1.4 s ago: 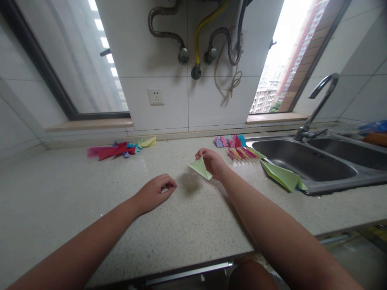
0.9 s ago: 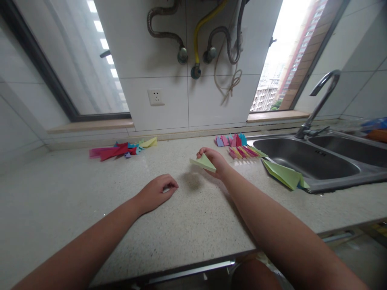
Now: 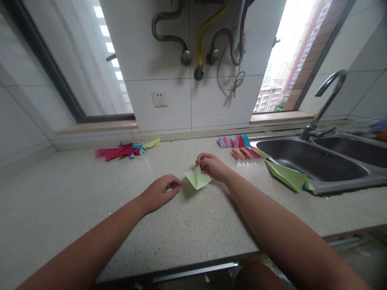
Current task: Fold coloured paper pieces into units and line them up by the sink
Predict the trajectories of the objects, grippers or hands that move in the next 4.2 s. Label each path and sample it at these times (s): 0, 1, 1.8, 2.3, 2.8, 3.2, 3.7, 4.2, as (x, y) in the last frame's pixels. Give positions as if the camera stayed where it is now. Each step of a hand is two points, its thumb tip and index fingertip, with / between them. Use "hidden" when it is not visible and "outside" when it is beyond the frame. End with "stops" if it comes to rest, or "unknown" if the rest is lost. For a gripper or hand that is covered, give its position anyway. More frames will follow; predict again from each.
light green paper airplane: (198, 178) (189, 166) (170, 169) (182, 163) (182, 163) (184, 166) (179, 168) (186, 165)
left hand: (179, 189)/(182, 187) (168, 172)/(172, 168) (159, 167)/(158, 165) (160, 167)/(160, 164) (158, 165)/(161, 163) (164, 170)/(167, 169) (166, 172)/(170, 171) (168, 173)/(170, 167)
right hand: (200, 165)/(199, 162) (197, 162)/(196, 161) (194, 157)/(193, 158) (193, 160)/(192, 162) (193, 160)/(194, 163) (195, 159)/(195, 160) (196, 158)/(195, 159) (200, 155)/(199, 154)

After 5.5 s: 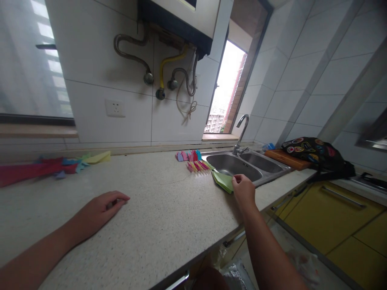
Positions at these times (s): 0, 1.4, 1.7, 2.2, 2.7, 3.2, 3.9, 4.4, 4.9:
light green paper airplane: (224, 182) (217, 177) stops
small red folded paper piece: (70, 168) (70, 168) (70, 168) (70, 168) (70, 168) (77, 169) (110, 187) (119, 182) (119, 184)
left hand: (126, 203)/(129, 202) (103, 194)/(107, 190) (103, 193)/(107, 187) (99, 193)/(101, 185) (65, 170)/(72, 157) (76, 173)/(76, 170) (112, 190)/(116, 188) (120, 187)/(126, 181) (124, 190)/(124, 183)
right hand: (234, 179)/(233, 178) (128, 195)/(124, 188) (129, 195)/(124, 189) (129, 195)/(124, 189) (127, 190)/(121, 186) (128, 189)/(122, 186) (127, 183)/(123, 180) (127, 183)/(127, 183) (130, 186)/(128, 185)

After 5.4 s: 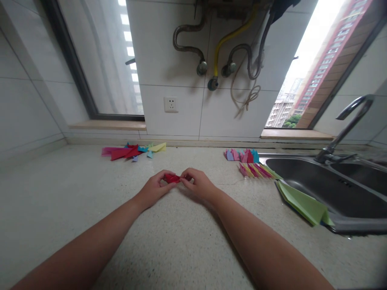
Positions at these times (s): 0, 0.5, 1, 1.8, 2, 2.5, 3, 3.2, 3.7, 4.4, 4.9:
right hand: (182, 181)/(181, 180) (182, 180)/(181, 179) (182, 181)/(179, 178) (176, 187)/(177, 175) (176, 187)/(177, 174) (180, 183)/(178, 172) (180, 181)/(177, 173) (180, 181)/(177, 173) (180, 181)/(177, 173) (179, 177)/(177, 176) (175, 180)/(175, 177)

